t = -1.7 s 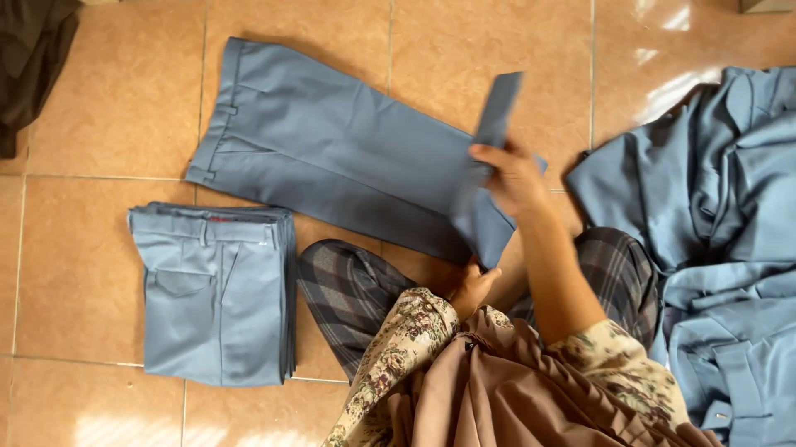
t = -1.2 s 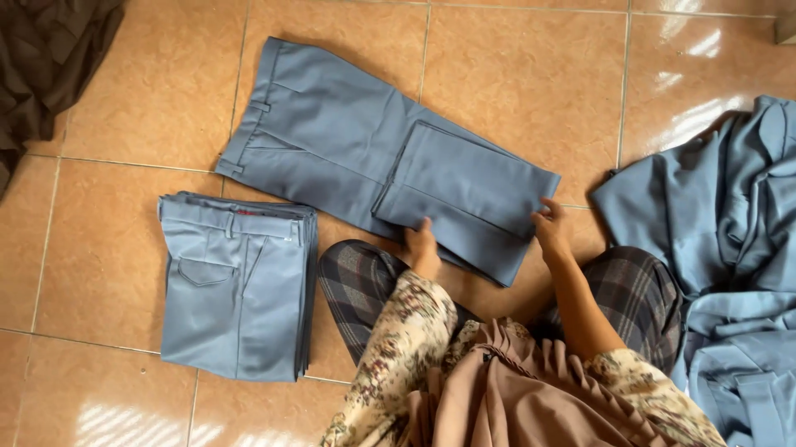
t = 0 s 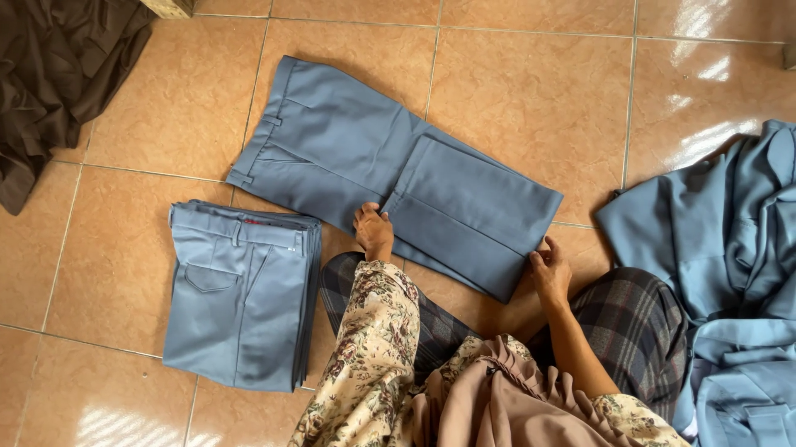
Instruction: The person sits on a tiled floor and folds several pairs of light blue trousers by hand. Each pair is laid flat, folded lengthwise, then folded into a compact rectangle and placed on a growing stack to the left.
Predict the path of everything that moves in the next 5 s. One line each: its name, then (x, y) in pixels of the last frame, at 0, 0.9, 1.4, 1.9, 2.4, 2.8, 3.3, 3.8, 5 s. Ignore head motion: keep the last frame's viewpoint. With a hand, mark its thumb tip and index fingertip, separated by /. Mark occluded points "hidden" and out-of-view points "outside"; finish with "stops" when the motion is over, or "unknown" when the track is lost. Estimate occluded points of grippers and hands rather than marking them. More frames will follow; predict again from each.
light blue trousers: (396, 180) (424, 196) (488, 229) (486, 216) (496, 213) stops
left hand: (383, 213)/(375, 209) (426, 259)/(426, 226) (528, 305)/(509, 299) (508, 316)/(498, 309) (462, 249)/(448, 225) (443, 253)/(423, 237) (445, 251)/(429, 234) stops
right hand: (533, 252)/(547, 238) (564, 260)/(573, 254) (552, 233)/(567, 235) (488, 271)/(498, 246) (528, 255)/(521, 237) (475, 254)/(477, 231) (450, 220)/(453, 196) (569, 164)/(586, 144) (531, 167)/(544, 145)

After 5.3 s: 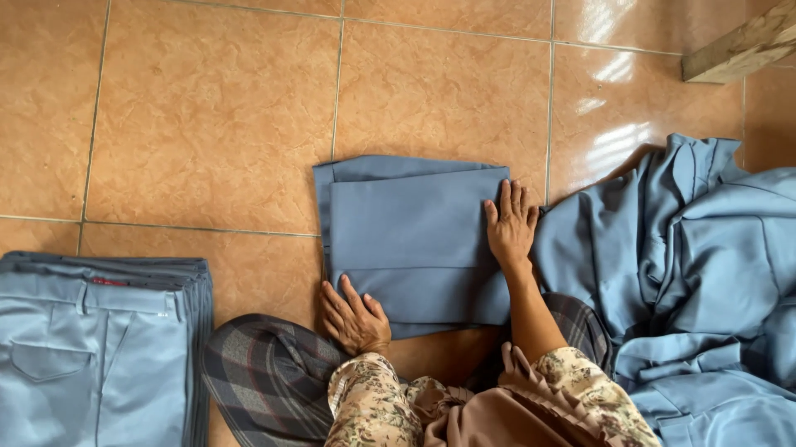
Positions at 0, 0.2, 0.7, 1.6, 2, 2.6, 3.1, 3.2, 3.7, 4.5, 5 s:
light blue trousers: (414, 243) (414, 243) (414, 243) (344, 275) (385, 235) (389, 255) (396, 304) (358, 317) (74, 401) (93, 359) (93, 359)
left hand: (363, 296)/(342, 277) (364, 298)/(343, 279) (360, 303)/(340, 285) (333, 314)/(291, 287) (424, 314)/(436, 342) (391, 330)/(370, 314) (317, 387)/(302, 358) (251, 427)/(230, 391) outside (122, 421)/(67, 427) (210, 312)/(165, 300)
right hand: (488, 202)/(505, 183) (453, 235)/(474, 208) (424, 335)/(446, 277) (414, 332)/(411, 328) (430, 305)/(428, 289) (448, 279)/(441, 271) (471, 240)/(475, 226) (427, 235)/(431, 225) (130, 340)/(172, 282) (145, 354)/(105, 331) (250, 279)/(237, 245)

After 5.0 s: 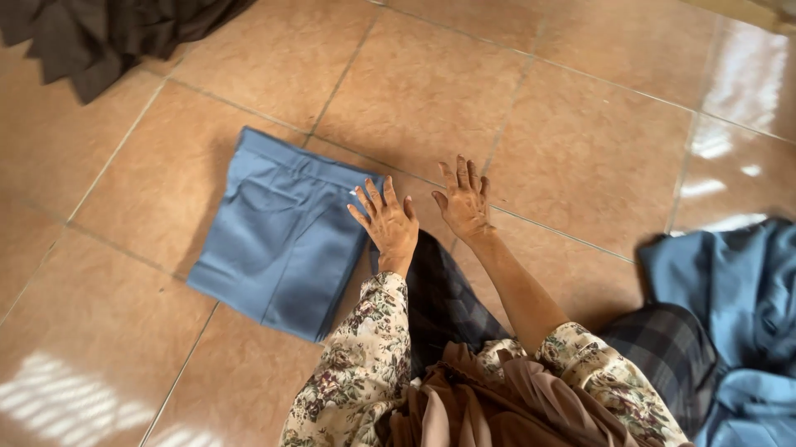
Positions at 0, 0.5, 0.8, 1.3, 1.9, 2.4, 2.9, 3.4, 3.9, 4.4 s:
light blue trousers: (759, 416) (759, 416) (759, 416) (759, 416) outside outside outside outside outside outside
left hand: (407, 201)/(386, 180) (518, 212)/(508, 187) (630, 250)/(629, 222) (736, 405)/(757, 383) outside/(781, 411) (727, 337)/(706, 304) (774, 410)/(745, 344) (781, 316)/(772, 306) (700, 284)/(666, 272) (686, 263)/(683, 279)
right hand: (434, 193)/(442, 162) (545, 214)/(565, 192) (648, 258)/(676, 243) outside outside outside outside outside (718, 305)/(727, 299) (679, 302)/(699, 284)

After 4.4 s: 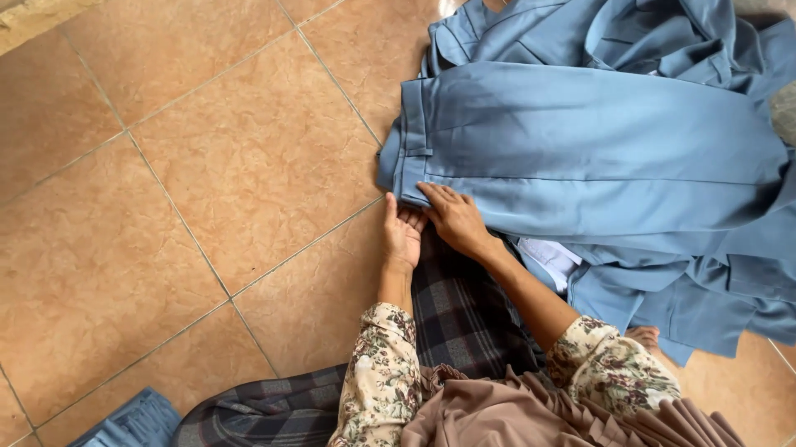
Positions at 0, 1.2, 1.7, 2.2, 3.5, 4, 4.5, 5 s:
light blue trousers: (591, 155) (361, 207) (354, 204) (295, 228) (169, 271) (197, 304) (201, 296) (191, 302)
left hand: (389, 189)/(409, 190) (144, 341)/(139, 353) (279, 268)/(299, 288) (226, 327)/(162, 322) (112, 308)/(134, 299) (199, 356)/(178, 361) (252, 338)/(238, 329) (227, 360)/(228, 357)
right hand: (424, 210)/(419, 183) (329, 273)/(309, 262) (318, 277)/(301, 263) (327, 274)/(306, 264) (343, 183)/(335, 192) (358, 269)/(364, 259) (372, 239)/(384, 226) (370, 262)/(379, 250)

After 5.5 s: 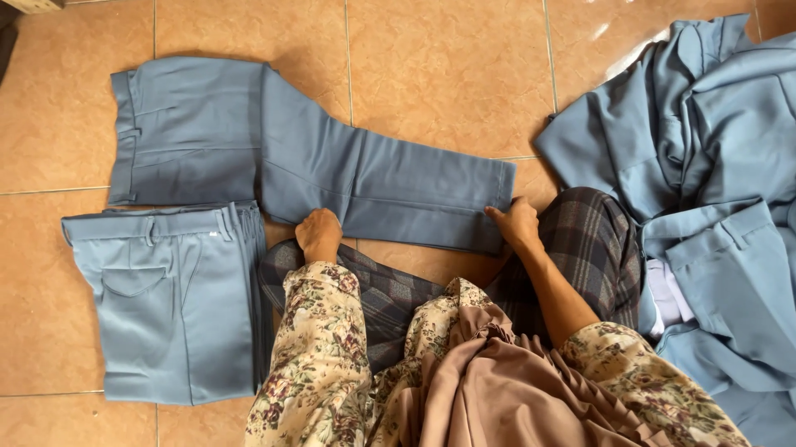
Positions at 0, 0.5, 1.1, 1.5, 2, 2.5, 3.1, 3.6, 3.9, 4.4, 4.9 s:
light blue trousers: (311, 161) (314, 162) (416, 148) (365, 146) (363, 151) (368, 148) (438, 154) (440, 170) (437, 173) (443, 162) (426, 171)
left hand: (324, 227)/(331, 229) (342, 228)/(343, 203) (479, 220)/(485, 189) (515, 233)/(502, 242) (423, 192)/(413, 196) (369, 188)/(363, 166) (435, 219)/(436, 191) (495, 231)/(479, 241) (486, 238)/(474, 238) (380, 199)/(350, 193) (383, 208)/(379, 202)
right hand: (488, 209)/(514, 206) (497, 197)/(517, 178) (645, 116)/(737, 52) (416, 125)/(439, 79) (527, 179)/(536, 160) (510, 191)/(536, 167) (571, 147)/(583, 118) (398, 170)/(416, 131) (431, 223)/(435, 189) (436, 236)/(442, 194) (456, 247)/(448, 195)

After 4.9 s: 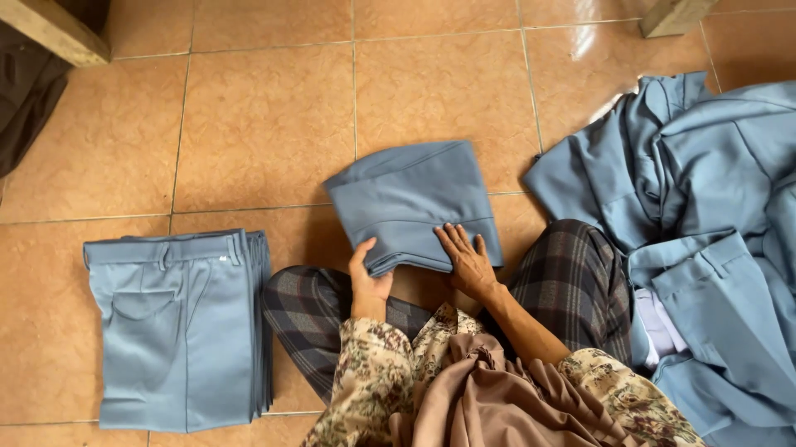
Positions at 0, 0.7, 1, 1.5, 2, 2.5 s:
light blue trousers: (417, 207) (407, 203) (406, 202) (411, 226) (315, 191) (143, 343)
left hand: (376, 241)/(373, 236) (448, 237)/(454, 270) (423, 250)/(422, 259) (418, 259)/(403, 267) (266, 254)/(262, 239) (159, 412)/(142, 419)
right hand: (446, 280)/(437, 230) (449, 251)/(449, 247) (443, 244)/(447, 244) (469, 183)/(481, 193) (359, 103)/(366, 100) (209, 267)/(220, 248)

